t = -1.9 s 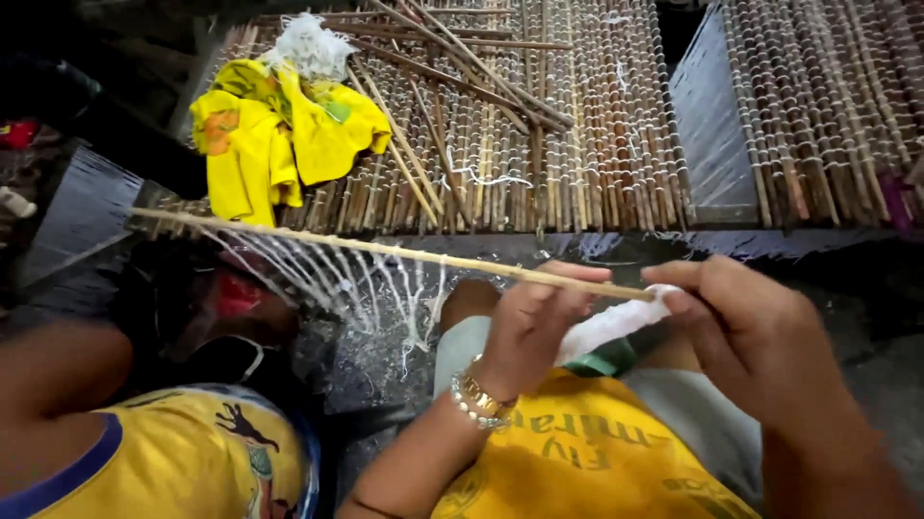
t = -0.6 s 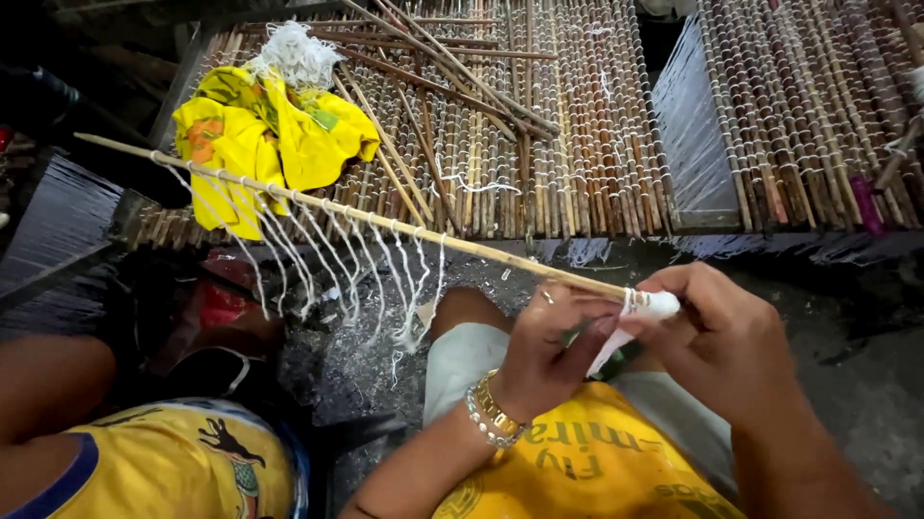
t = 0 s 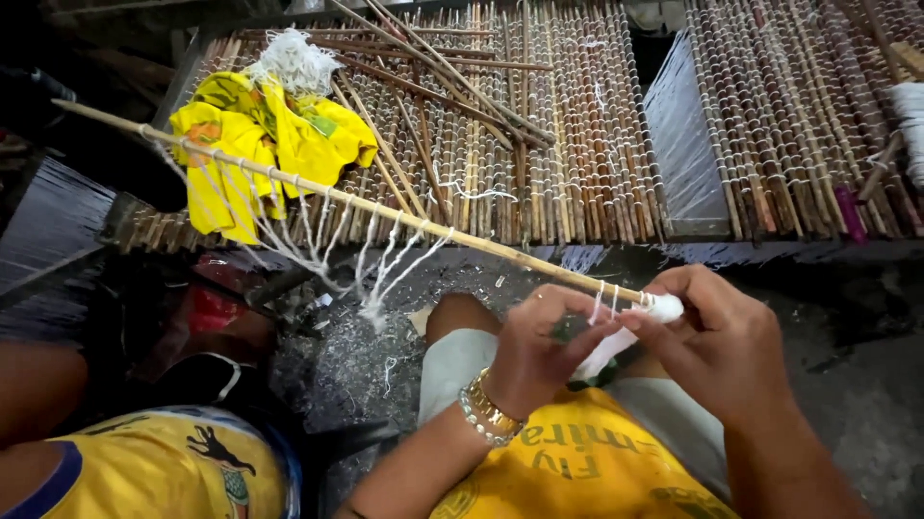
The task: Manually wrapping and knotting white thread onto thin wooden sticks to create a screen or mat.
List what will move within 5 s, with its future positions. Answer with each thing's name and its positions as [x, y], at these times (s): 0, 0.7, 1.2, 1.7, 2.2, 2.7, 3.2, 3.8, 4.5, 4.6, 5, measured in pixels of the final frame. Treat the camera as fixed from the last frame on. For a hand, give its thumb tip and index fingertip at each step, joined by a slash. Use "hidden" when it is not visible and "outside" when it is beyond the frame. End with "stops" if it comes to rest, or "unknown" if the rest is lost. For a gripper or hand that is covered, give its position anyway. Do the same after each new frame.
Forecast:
thin wooden stick with many hanging white threads: [361, 203] [380, 200] [373, 200] [372, 190] [415, 217] [412, 214] [424, 186] [416, 181] [387, 155] [418, 158] [446, 162]
bundle of white thread loops: [624, 332] [616, 322] [617, 332] [642, 313] [629, 322] [630, 326] [656, 304] [655, 307] [642, 301] [633, 296] [642, 284]
left hand: [613, 324]/[600, 316] [590, 300]/[596, 308] [586, 292]/[605, 293] [615, 316]/[628, 313] [547, 284]/[556, 283] [561, 288]/[568, 282] [575, 326]/[597, 352] [587, 276]/[577, 228] [543, 235]/[550, 267] [503, 215]/[514, 235] [513, 215]/[518, 233]
right hand: [630, 317]/[653, 308] [658, 298]/[649, 294] [642, 307]/[654, 305] [650, 304]/[661, 299] [679, 298]/[660, 283] [682, 295]/[666, 282] [696, 275]/[690, 263] [703, 267]/[699, 257] [670, 273]/[663, 259] [679, 265]/[674, 255] [696, 247]/[694, 240]

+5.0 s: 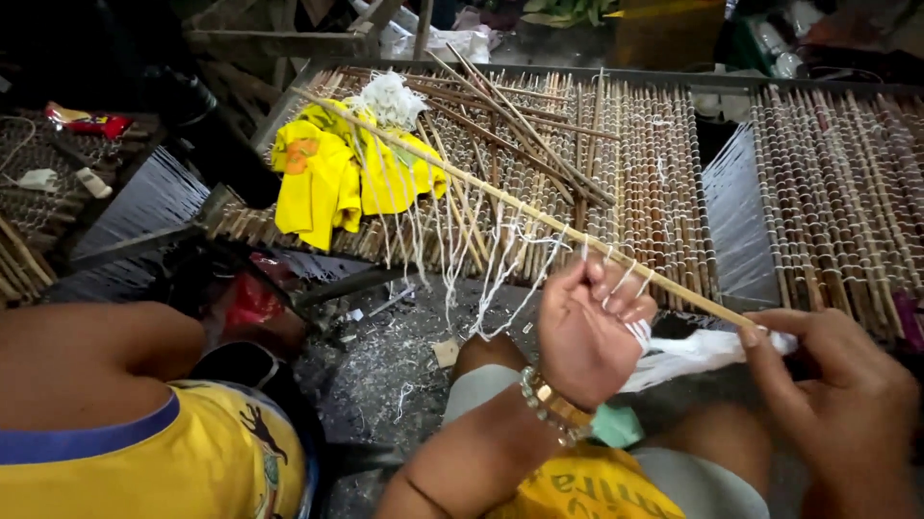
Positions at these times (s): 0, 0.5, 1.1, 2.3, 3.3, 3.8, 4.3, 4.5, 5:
thin wooden stick with many hanging white threads: [527, 209] [670, 178] [568, 211] [460, 190] [493, 196] [419, 211] [364, 211] [376, 213] [397, 229]
bundle of white thread loops: [697, 352] [857, 361] [754, 380] [727, 355] [717, 356] [685, 352] [796, 435] [682, 361] [616, 258]
left hand: [580, 266]/[584, 282] [513, 343]/[525, 354] [724, 357]/[716, 349] [708, 344]/[702, 335] [660, 302]/[677, 314] [550, 273]/[564, 284] [465, 262]/[488, 261] [494, 276]/[515, 280] [540, 292]/[565, 291]
right hand: [756, 326]/[755, 319] [900, 309]/[907, 301] [805, 346]/[765, 326] [754, 329]/[749, 325] [748, 324]/[752, 329] [798, 369]/[778, 356] [847, 426]/[846, 413] [719, 345]/[702, 336] [661, 226]/[654, 216]

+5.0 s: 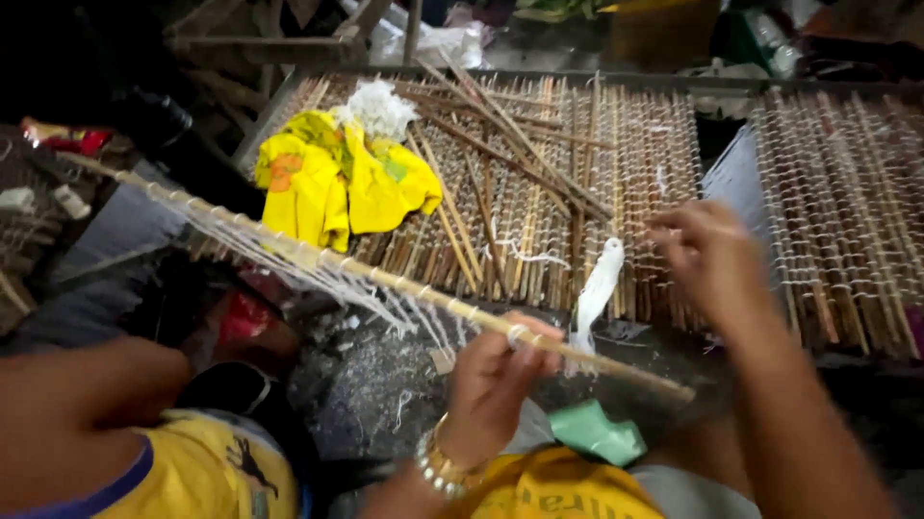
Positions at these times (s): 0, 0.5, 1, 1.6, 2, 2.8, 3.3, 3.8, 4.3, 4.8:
thin wooden stick with many hanging white threads: [378, 277] [364, 257] [396, 250] [377, 237] [408, 226] outside outside outside [887, 175] [734, 185]
left hand: [532, 342]/[559, 338] [647, 377]/[666, 379] [623, 371]/[634, 395] [615, 362]/[628, 393] [604, 330]/[613, 378] [548, 404]/[542, 420] stops
right hand: [660, 251]/[652, 239] [665, 383]/[647, 351] [678, 360]/[687, 353] [715, 366]/[691, 350] [746, 380]/[714, 352] outside outside outside [921, 305]/[918, 280] [765, 299]/[770, 269]

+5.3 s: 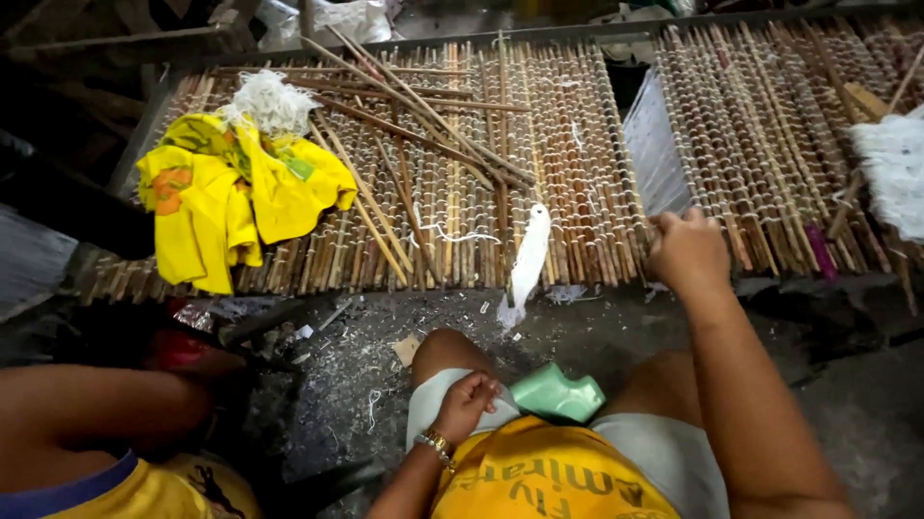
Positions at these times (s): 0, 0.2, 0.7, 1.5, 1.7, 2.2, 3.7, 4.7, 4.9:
bundle of white thread loops: [530, 259] [530, 259] [522, 246] [455, 366] [430, 342] [462, 338] [352, 389] [560, 403] [558, 412]
thin wooden stick: hidden hidden hidden [394, 89] [409, 108] [627, 398] [368, 327] [539, 360] [507, 367]
left hand: [494, 381]/[497, 393] [496, 384]/[501, 391] [485, 379]/[491, 386] [475, 365]/[486, 359] [441, 335]/[456, 326] [464, 318]/[468, 294] [430, 336]/[408, 300] [544, 371]/[550, 385] [568, 384]/[555, 364]
right hand: [658, 238]/[646, 222] [586, 204]/[582, 204] [547, 205]/[553, 212] [476, 164]/[475, 137] [508, 140]/[502, 142] [540, 345]/[554, 354] [624, 383]/[624, 361] [589, 369]/[570, 358] [575, 372]/[555, 368]

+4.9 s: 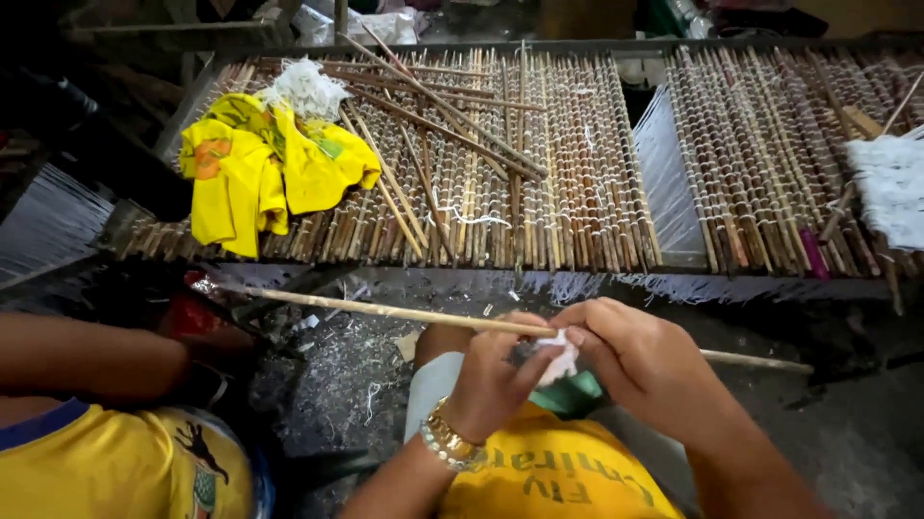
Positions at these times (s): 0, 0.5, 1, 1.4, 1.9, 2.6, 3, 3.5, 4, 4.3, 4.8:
bundle of white thread loops: [557, 356] [553, 341] [552, 347] [568, 331] [558, 337] [552, 342] [554, 345] [556, 348] [564, 330] [560, 347] [560, 343]
thin wooden stick: [513, 327] [522, 303] [529, 293] [511, 292] [519, 299] [529, 304] [528, 300] [525, 301] [518, 299] [534, 299] [541, 297]
left hand: [567, 350]/[556, 336] [533, 332]/[519, 325] [481, 296]/[497, 295] [560, 332]/[563, 327] [549, 325]/[544, 320] [536, 323]/[545, 316] [529, 317]/[545, 316] [532, 321]/[545, 332] [542, 332]/[560, 324] [510, 316]/[533, 314] [483, 302]/[492, 302]
right hand: [574, 334]/[557, 334] [586, 314]/[565, 308] [576, 306]/[590, 315] [580, 310]/[573, 309] [583, 307]/[583, 318] [578, 316]/[590, 323] [584, 310]/[593, 320] [580, 318]/[593, 317] [585, 309]/[590, 323] [584, 311]/[600, 314] [589, 302]/[608, 308]

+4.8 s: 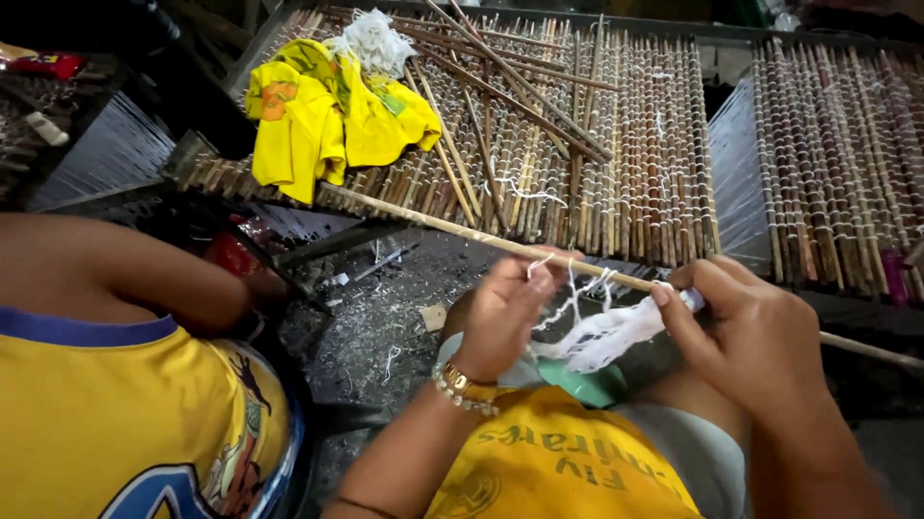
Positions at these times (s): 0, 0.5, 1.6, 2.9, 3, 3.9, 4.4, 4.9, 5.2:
bundle of white thread loops: [621, 329] [610, 316] [670, 276] [639, 302] [622, 309] [621, 319] [618, 318] [611, 328] [611, 319]
thin wooden stick: [614, 277] [607, 262] [613, 130] [554, 255] [550, 258] [554, 264] [551, 259] [564, 256] [579, 265]
left hand: [550, 275]/[558, 276] [470, 228]/[482, 244] [442, 297]/[461, 303] [617, 308]/[620, 303] [609, 307]/[620, 298] [612, 302]/[629, 302] [583, 284]/[606, 272] [572, 282]/[584, 280] [560, 281]/[572, 283]
right hand: [661, 291]/[679, 299] [657, 288]/[672, 280] [690, 259]/[692, 254] [643, 296]/[656, 286] [641, 295]/[659, 286] [641, 292]/[649, 287] [662, 283]/[658, 286] [644, 290]/[668, 288] [650, 288]/[678, 292]

